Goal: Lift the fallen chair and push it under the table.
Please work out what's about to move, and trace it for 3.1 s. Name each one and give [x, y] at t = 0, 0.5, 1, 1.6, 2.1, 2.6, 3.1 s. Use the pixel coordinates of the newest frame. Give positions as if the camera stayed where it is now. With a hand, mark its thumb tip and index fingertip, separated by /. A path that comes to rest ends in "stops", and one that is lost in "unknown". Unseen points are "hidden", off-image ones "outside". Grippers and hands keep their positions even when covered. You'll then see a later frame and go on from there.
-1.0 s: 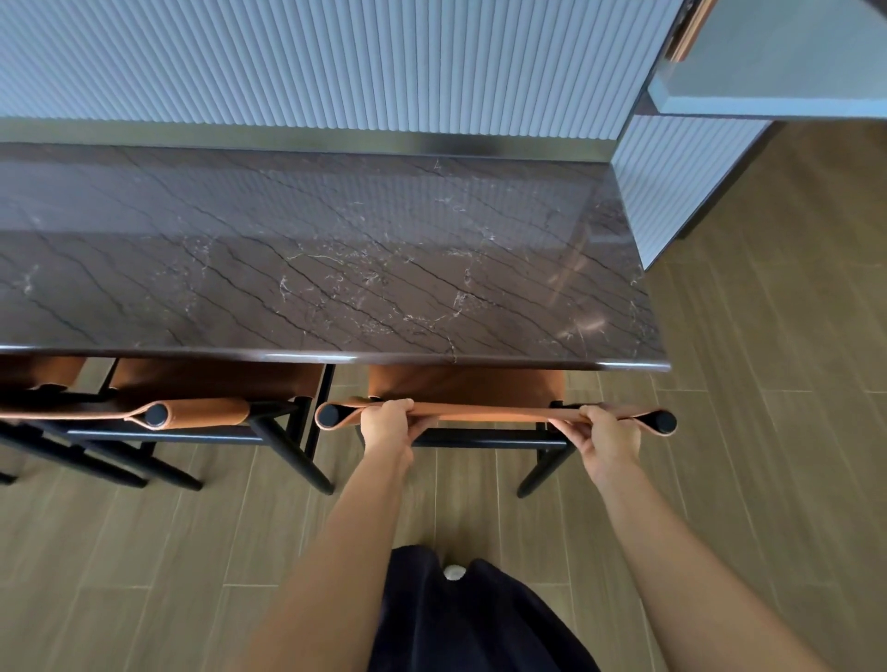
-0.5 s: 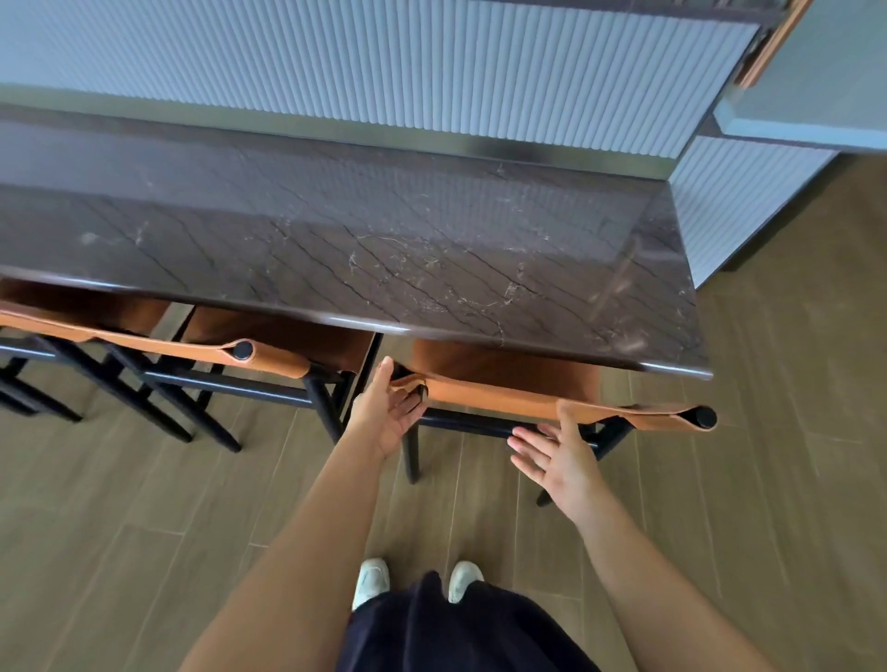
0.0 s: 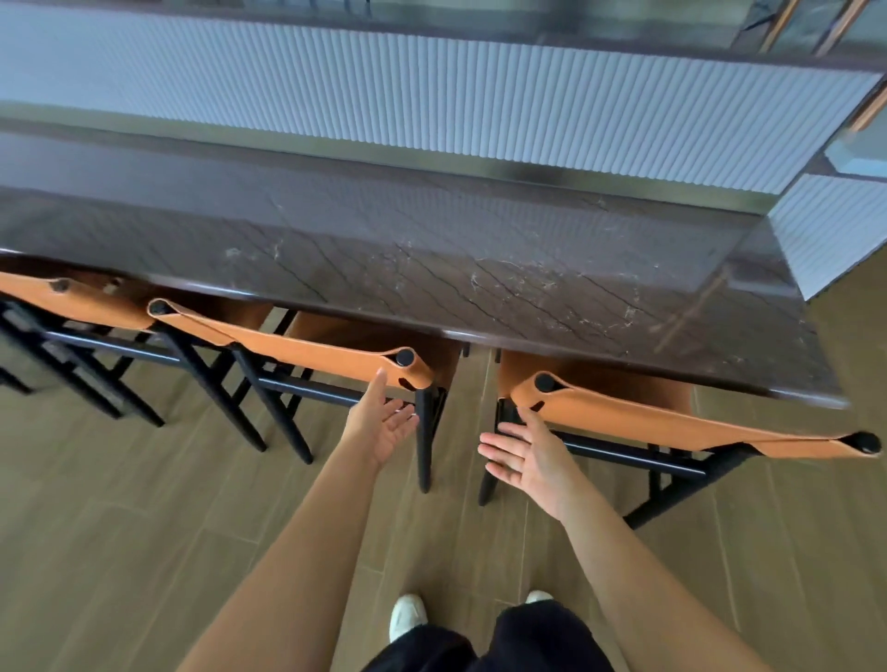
orange leather chair with black frame: [326, 358] [326, 358] [326, 358] [331, 368] [327, 367] [323, 350] [303, 342]
left hand: [388, 374]/[383, 397] [310, 350]/[310, 371] [259, 313]/[265, 339] [252, 335]/[255, 330] [257, 343]/[260, 335] [268, 332]/[265, 323] [260, 322]/[262, 325]
right hand: [517, 408]/[493, 427] [411, 379]/[399, 401] [361, 352]/[361, 373] [365, 361]/[379, 352] [372, 368]/[383, 359] [380, 353]/[393, 349] [382, 336]/[379, 363]

